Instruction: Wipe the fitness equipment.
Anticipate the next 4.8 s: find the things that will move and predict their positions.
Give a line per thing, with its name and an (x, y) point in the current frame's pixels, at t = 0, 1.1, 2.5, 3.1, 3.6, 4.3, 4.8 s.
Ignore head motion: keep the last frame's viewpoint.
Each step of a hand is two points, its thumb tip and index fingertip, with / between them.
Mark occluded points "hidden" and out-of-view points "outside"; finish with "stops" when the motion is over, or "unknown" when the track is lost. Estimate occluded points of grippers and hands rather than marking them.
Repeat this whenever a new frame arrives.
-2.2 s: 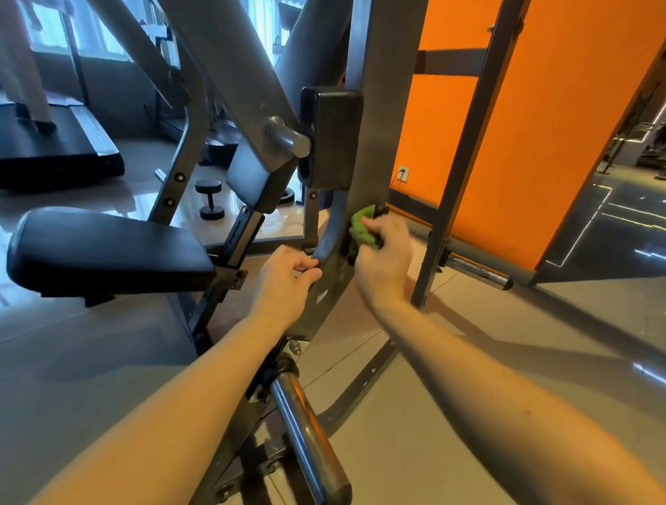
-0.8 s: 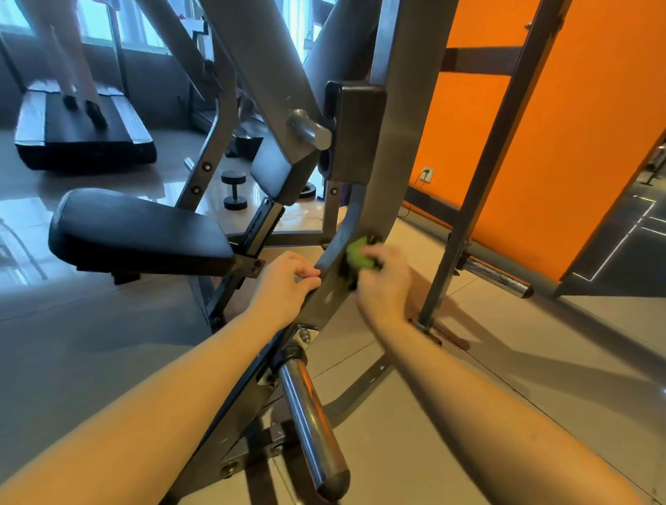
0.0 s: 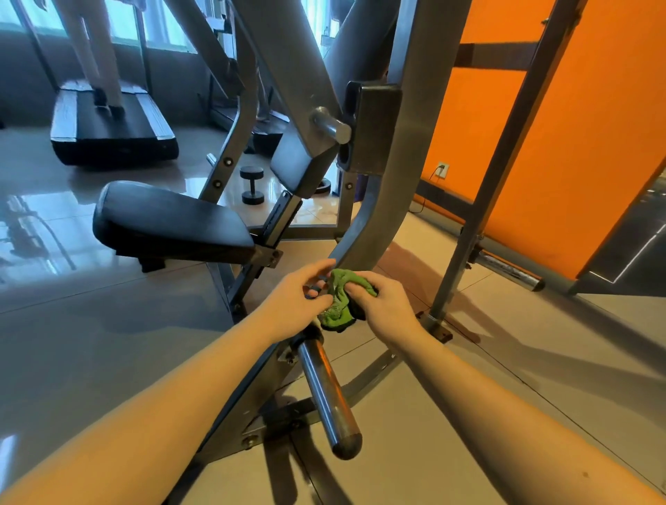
green cleaning cloth: (343, 297) (377, 240) (336, 303) (351, 211) (294, 305) (280, 325) (264, 349)
left hand: (330, 297)/(338, 263) (313, 289)/(314, 276) (311, 275)/(314, 270) (347, 209)/(348, 196) (286, 311)/(293, 297) (275, 329)/(282, 316) (255, 359)/(265, 345)
right hand: (350, 284)/(340, 278) (373, 242)/(378, 232) (338, 291)/(339, 289) (353, 254)/(390, 227) (334, 283)/(370, 254) (313, 322)/(331, 297) (306, 325)/(330, 295)

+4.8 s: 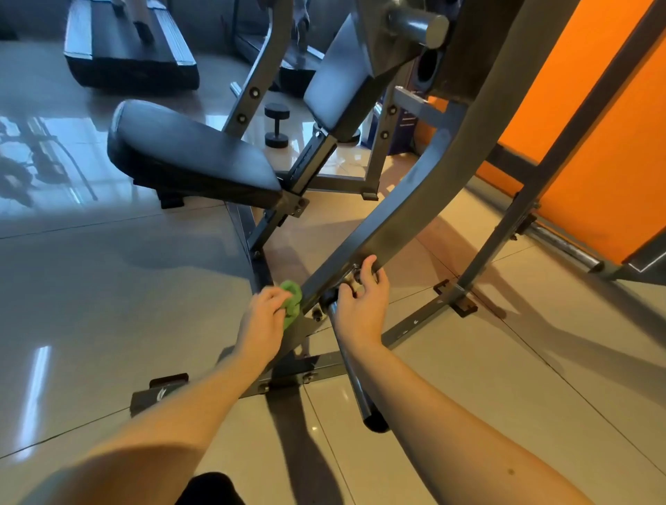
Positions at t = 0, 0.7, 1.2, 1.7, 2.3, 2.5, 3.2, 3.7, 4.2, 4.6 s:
green cleaning cloth: (290, 302) (272, 327) (306, 292) (225, 340) (261, 330) (240, 350) (239, 350) (238, 350) (218, 369) (230, 369)
left hand: (281, 311)/(292, 298) (268, 333)/(278, 318) (299, 303)/(307, 287) (222, 347)/(223, 331) (260, 338)/(262, 324) (242, 352)/(244, 341) (240, 353)/(241, 343) (237, 358)/(239, 347) (218, 375)/(217, 369) (228, 375)/(229, 364)
right hand: (342, 282)/(371, 252) (344, 282)/(371, 256) (342, 284)/(368, 258) (272, 331)/(282, 302) (284, 315)/(303, 319) (280, 322)/(305, 320) (264, 333)/(304, 321) (262, 334)/(305, 322) (260, 333)/(303, 328) (257, 337)/(303, 334)

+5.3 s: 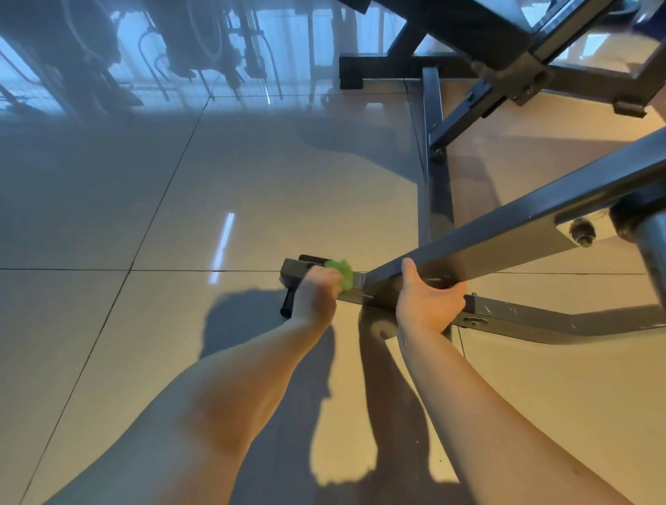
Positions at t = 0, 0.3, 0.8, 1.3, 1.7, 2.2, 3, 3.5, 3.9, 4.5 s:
green cleaning cloth: (339, 274) (314, 261) (305, 259) (309, 260) (299, 260) (353, 303) (493, 267) (414, 291) (438, 280) (433, 281)
left hand: (329, 289)/(335, 285) (306, 265)/(313, 259) (304, 268)/(311, 267) (303, 272)/(309, 267) (295, 269)/(297, 269) (354, 300)/(355, 291) (426, 258)/(426, 252) (417, 263)/(420, 261) (414, 261)/(419, 257) (404, 263)/(406, 261)
right hand: (410, 256)/(460, 277) (411, 258)/(461, 278) (410, 259)/(455, 274) (409, 258)/(456, 273) (408, 259)/(458, 274) (399, 277)/(451, 289) (514, 264)/(538, 271) (415, 287)/(431, 299) (444, 280)/(463, 288) (444, 279)/(462, 291)

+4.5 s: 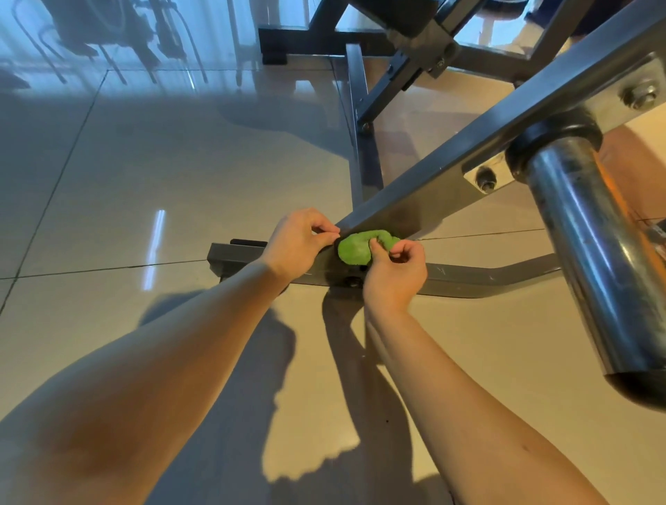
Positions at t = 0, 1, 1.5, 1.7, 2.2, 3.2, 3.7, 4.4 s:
green cleaning cloth: (364, 247) (269, 276) (279, 283) (325, 284) (307, 282) (322, 290) (355, 276) (321, 349)
left hand: (334, 232)/(337, 230) (255, 255)/(249, 254) (249, 255)/(250, 256) (247, 251)/(248, 257) (228, 250)/(229, 253) (240, 257)/(238, 253) (317, 260)/(306, 249) (280, 365)/(290, 342)
right hand: (374, 245)/(391, 253) (262, 280)/(276, 274) (283, 284)/(288, 278) (341, 282)/(338, 278) (319, 288)/(323, 277) (321, 287)/(331, 278) (352, 284)/(356, 269) (346, 376)/(342, 309)

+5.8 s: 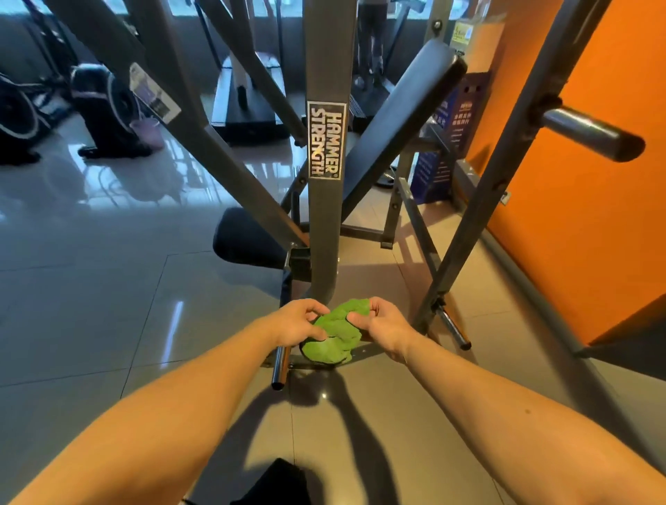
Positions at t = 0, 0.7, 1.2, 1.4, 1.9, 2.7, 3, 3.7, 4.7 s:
green cleaning cloth: (335, 333) (361, 280) (381, 276) (386, 291) (374, 350) (398, 336) (387, 342) (385, 342) (371, 348)
left hand: (325, 339)/(330, 317) (354, 282)/(352, 278) (374, 273)/(361, 272) (380, 289)/(366, 285) (364, 346)/(365, 342) (367, 348)/(364, 346) (361, 351)/(359, 349) (352, 353)/(350, 351) (332, 362)/(331, 358)
right hand: (346, 320)/(354, 314) (363, 278)/(371, 258) (386, 273)/(380, 264) (391, 284)/(386, 284) (374, 347)/(375, 343) (399, 342)/(397, 336) (392, 346)/(386, 341) (390, 347)/(386, 342) (375, 351)/(371, 350)

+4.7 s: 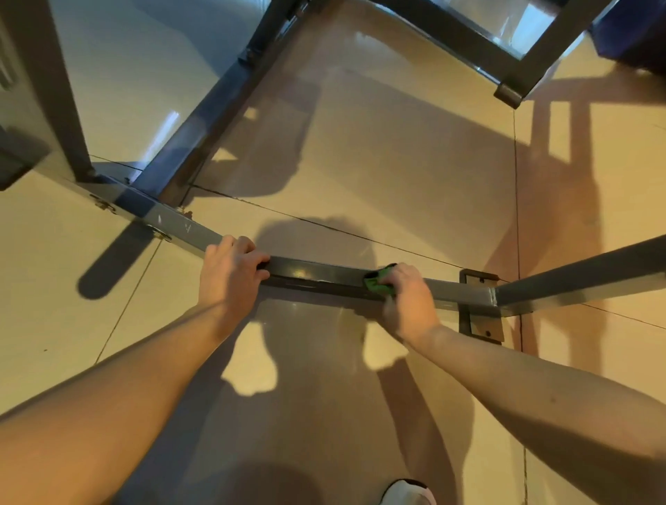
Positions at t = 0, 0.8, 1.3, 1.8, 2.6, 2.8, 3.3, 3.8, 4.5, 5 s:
green cleaning cloth: (380, 281) (300, 285) (286, 283) (329, 285) (214, 263) (158, 223) (160, 208) (161, 204) (244, 252) (197, 217)
left hand: (262, 268)/(263, 258) (253, 268)/(252, 254) (224, 257)/(226, 250) (224, 254)/(227, 245) (200, 250)/(196, 245) (138, 208)/(131, 204) (157, 221)/(159, 205) (152, 210)/(158, 205) (238, 265)/(250, 257) (200, 223)/(208, 223)
right hand: (388, 295)/(378, 285) (295, 291)/(295, 292) (293, 288)/(282, 286) (336, 292)/(322, 289) (221, 261)/(209, 243) (261, 248)/(256, 231) (273, 276)/(267, 256) (273, 275)/(266, 253) (271, 268)/(265, 251) (275, 271)/(271, 257)

